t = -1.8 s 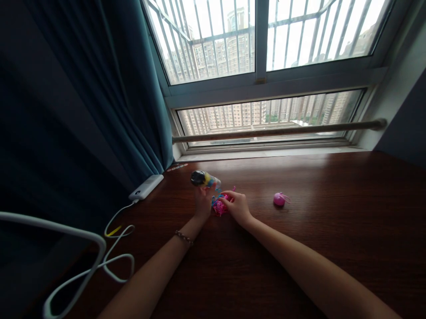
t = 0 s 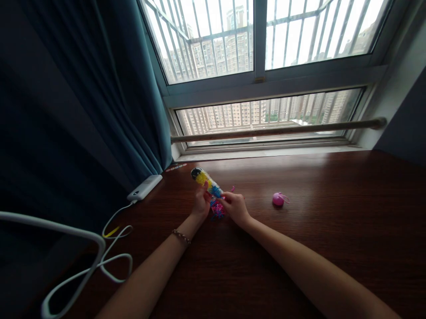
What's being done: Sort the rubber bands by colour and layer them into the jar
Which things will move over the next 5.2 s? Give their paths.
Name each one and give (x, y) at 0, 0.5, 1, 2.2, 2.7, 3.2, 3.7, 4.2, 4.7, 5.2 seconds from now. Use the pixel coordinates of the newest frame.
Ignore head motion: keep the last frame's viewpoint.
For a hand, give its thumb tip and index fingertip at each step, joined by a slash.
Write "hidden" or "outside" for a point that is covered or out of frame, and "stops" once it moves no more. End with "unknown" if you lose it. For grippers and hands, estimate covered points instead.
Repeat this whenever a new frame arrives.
bunch of coloured rubber bands: (214, 194) (216, 200) (217, 203) stops
right hand: (219, 198)/(218, 199) (219, 199)/(221, 200) (220, 199)/(218, 190) (218, 198)/(218, 198) (218, 202)/(219, 204) (217, 204)/(219, 195) stops

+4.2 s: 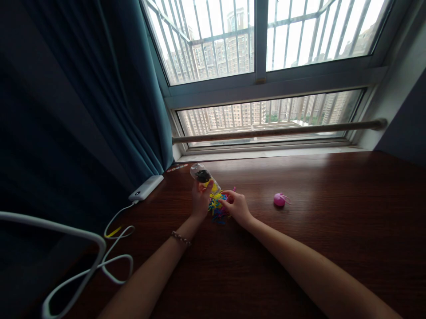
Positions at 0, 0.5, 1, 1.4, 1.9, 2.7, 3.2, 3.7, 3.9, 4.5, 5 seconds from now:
clear plastic jar: (206, 178) (207, 179) (205, 177) (209, 182) (210, 182) (205, 177) (206, 179) (208, 181) (215, 182) (208, 181) (203, 178)
left hand: (212, 181)/(209, 179) (217, 184)/(212, 180) (211, 181)/(209, 179) (209, 180)/(214, 183) (210, 181)/(214, 181) (213, 183)/(209, 180) (214, 184)/(205, 176) (209, 181)/(212, 182) (217, 185)/(219, 183) (208, 181)/(210, 181) (207, 181)/(206, 174)
right hand: (220, 200)/(221, 195) (221, 199)/(221, 194) (221, 198)/(221, 196) (218, 204)/(218, 186) (217, 205)/(214, 192) (219, 200)/(218, 201) (222, 197)/(221, 197) (218, 203)/(219, 184) (217, 205)/(218, 187) (218, 200)/(214, 192) (219, 200)/(219, 199)

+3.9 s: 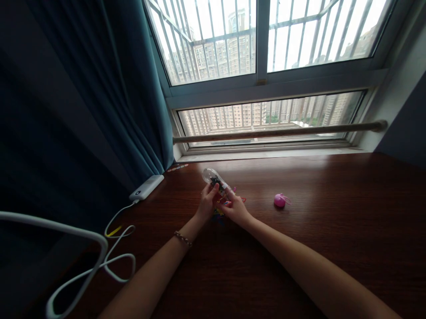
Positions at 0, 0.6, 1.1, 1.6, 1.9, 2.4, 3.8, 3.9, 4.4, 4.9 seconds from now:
clear plastic jar: (216, 183) (209, 181) (205, 178) (207, 177) (209, 181) (206, 178) (205, 177) (207, 177) (203, 178) (218, 178)
left hand: (219, 185)/(220, 183) (209, 182)/(212, 181) (209, 181)/(208, 175) (215, 184)/(210, 174) (219, 185)/(212, 177) (210, 180)/(209, 179) (209, 181)/(209, 177) (213, 183)/(211, 178) (205, 180)/(203, 174) (218, 184)/(212, 176)
right hand: (218, 205)/(219, 187) (219, 200)/(216, 193) (220, 200)/(220, 199) (220, 199)/(219, 200) (220, 202)/(219, 199) (225, 195)/(225, 192) (221, 199)/(216, 199) (221, 199)/(217, 199) (220, 202)/(216, 205) (230, 183)/(234, 176)

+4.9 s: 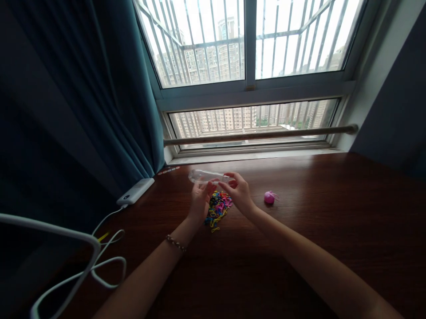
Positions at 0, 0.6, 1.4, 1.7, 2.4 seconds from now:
clear plastic jar: (211, 177) (237, 187) (242, 192) stops
pink jar lid: (269, 198) (269, 198) (260, 181) stops
left hand: (210, 183)/(205, 175) (237, 204)/(232, 191) (236, 206)/(236, 191) stops
right hand: (222, 181)/(226, 175) (255, 178)/(252, 175) (265, 183)/(258, 175) (265, 185)/(258, 177) (264, 180)/(260, 174)

